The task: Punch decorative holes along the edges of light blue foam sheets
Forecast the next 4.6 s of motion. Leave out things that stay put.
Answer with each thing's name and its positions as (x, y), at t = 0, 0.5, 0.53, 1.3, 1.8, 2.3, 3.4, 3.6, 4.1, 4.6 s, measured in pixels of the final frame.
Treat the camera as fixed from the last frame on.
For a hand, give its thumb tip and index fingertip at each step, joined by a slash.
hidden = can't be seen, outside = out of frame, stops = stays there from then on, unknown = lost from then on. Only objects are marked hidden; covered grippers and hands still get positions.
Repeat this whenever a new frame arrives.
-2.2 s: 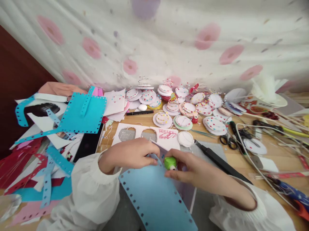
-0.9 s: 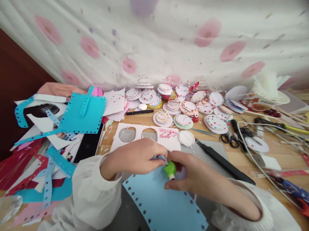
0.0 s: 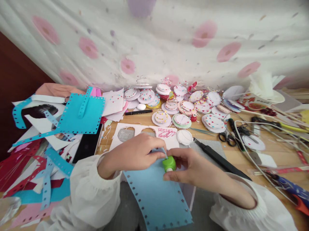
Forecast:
light blue foam sheet with punched edges: (157, 191) (157, 190) (157, 190) (155, 187) (154, 189) (151, 190) (150, 192) (147, 191) (153, 183) (153, 181)
small green craft punch: (169, 164) (169, 165) (169, 165) (169, 165) (166, 166) (166, 163) (168, 163) (171, 166) (170, 159) (172, 154)
left hand: (164, 155)/(165, 159) (164, 154)/(165, 158) (164, 154)/(165, 158) (157, 158)/(147, 161) (165, 174)/(167, 150) unknown
right hand: (162, 178)/(164, 169) (161, 176)/(166, 170) (161, 176)/(166, 170) (160, 175)/(169, 172) (162, 174)/(168, 171) (162, 169)/(168, 169) (164, 173)/(162, 165) (167, 174)/(165, 165) (165, 171)/(165, 162) (170, 160)/(167, 158)

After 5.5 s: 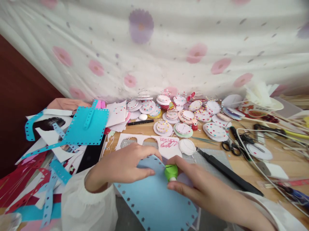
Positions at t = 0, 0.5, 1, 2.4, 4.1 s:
light blue foam sheet with punched edges: (154, 195) (160, 200) (158, 200) (159, 200) hidden
small green craft punch: (171, 172) (170, 174) (169, 176) (170, 175) (173, 192)
right hand: (169, 184)/(167, 172) (169, 188)/(162, 168) (168, 192)/(161, 165) (166, 190)/(165, 171) (169, 212)/(175, 197)

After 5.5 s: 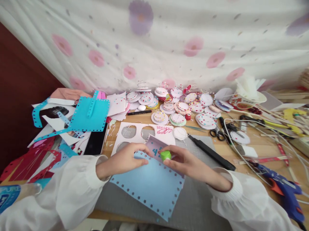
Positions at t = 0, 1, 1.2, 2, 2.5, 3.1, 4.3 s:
light blue foam sheet with punched edges: (149, 182) (153, 185) (153, 186) (161, 183) (166, 185) (170, 161) (170, 164)
small green craft punch: (166, 155) (163, 156) (163, 156) (161, 156) (154, 158) (150, 157) (150, 156)
left hand: (147, 161)/(152, 157) (154, 162)/(158, 158) (154, 162)/(158, 158) (154, 157)/(154, 152) (162, 170)/(160, 162) (154, 160)/(151, 151) (154, 157)/(153, 151)
right hand: (164, 162)/(161, 156) (164, 160)/(160, 151) (164, 162)/(159, 153) (164, 166)/(158, 151) (164, 163)/(157, 144) (175, 155)/(179, 163) (176, 154)/(181, 165)

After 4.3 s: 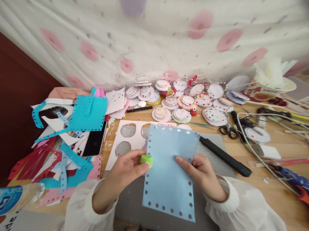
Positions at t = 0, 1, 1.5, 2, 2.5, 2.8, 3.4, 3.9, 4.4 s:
light blue foam sheet with punched edges: (170, 170) (169, 171) (170, 173) (169, 173) (168, 174) (167, 182) (167, 189) (179, 179) (192, 188)
small green craft punch: (147, 161) (147, 159) (148, 161) (147, 161) (155, 158) (161, 158) (161, 162) (152, 155) (127, 157)
left hand: (151, 163)/(151, 154) (151, 159)/(151, 154) (154, 165)/(151, 153) (154, 163)/(150, 158) (162, 163)/(159, 157) (161, 164)/(160, 160) (161, 166)/(158, 166) (157, 162)/(158, 151) (132, 157)/(136, 153)
right hand: (176, 159)/(183, 171) (175, 159)/(178, 168) (176, 158)/(179, 167) (175, 159)/(179, 169) (172, 168)/(164, 133) (162, 172)/(156, 150) (165, 170)/(161, 156) (179, 159)/(176, 159) (203, 178)/(197, 173)

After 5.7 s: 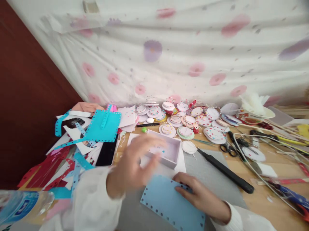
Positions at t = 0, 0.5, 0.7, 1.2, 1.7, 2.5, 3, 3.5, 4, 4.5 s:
light blue foam sheet with punched edges: (173, 202) (166, 189) (167, 190) (167, 187) (167, 185) (166, 184) (167, 185) (166, 185) (168, 185) (159, 181)
right hand: (178, 185)/(178, 190) (173, 176)/(172, 177) (174, 177)/(172, 178) (177, 172)/(172, 171) (179, 171)/(171, 169) (180, 172)/(171, 173) (175, 181)/(167, 170) (174, 182)/(165, 172) (166, 184)/(159, 171) (182, 191)/(173, 176)

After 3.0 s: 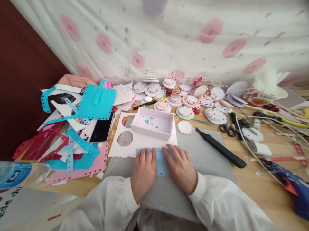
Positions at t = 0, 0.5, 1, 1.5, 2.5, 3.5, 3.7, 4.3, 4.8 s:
light blue foam sheet with punched edges: (160, 162) (160, 162) (161, 162) (153, 158) (153, 156) (154, 156) (155, 157) (154, 157) (156, 156)
left hand: (152, 164)/(155, 149) (151, 163)/(156, 150) (156, 166)/(160, 151) (158, 165)/(157, 144) (140, 146)/(145, 143) (141, 149)/(148, 143) (148, 156)/(152, 145) (150, 158)/(152, 143) (154, 159)/(155, 144)
right hand: (168, 158)/(162, 149) (168, 159)/(159, 150) (159, 161)/(154, 150) (175, 167)/(168, 154) (155, 150)/(151, 143) (156, 155)/(150, 148) (155, 158)/(150, 148) (157, 161)/(153, 146) (157, 163)/(159, 145)

